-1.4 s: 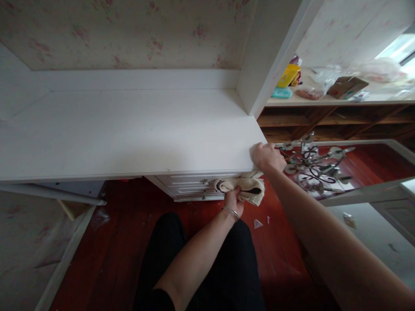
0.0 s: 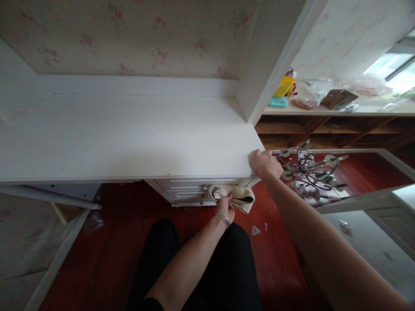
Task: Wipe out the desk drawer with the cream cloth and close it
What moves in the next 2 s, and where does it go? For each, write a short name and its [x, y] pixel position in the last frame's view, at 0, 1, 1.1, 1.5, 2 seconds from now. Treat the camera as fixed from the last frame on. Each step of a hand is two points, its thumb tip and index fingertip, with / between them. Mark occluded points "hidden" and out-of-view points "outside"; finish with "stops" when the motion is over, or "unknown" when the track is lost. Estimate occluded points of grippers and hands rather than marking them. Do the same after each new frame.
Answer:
folded cream cloth: [232, 195] [71, 211] [17, 157] [160, 139] [162, 137]
left hand: [232, 194]/[229, 190] [99, 201]/[83, 189] [95, 172]/[70, 152] [164, 153]/[173, 140] unknown

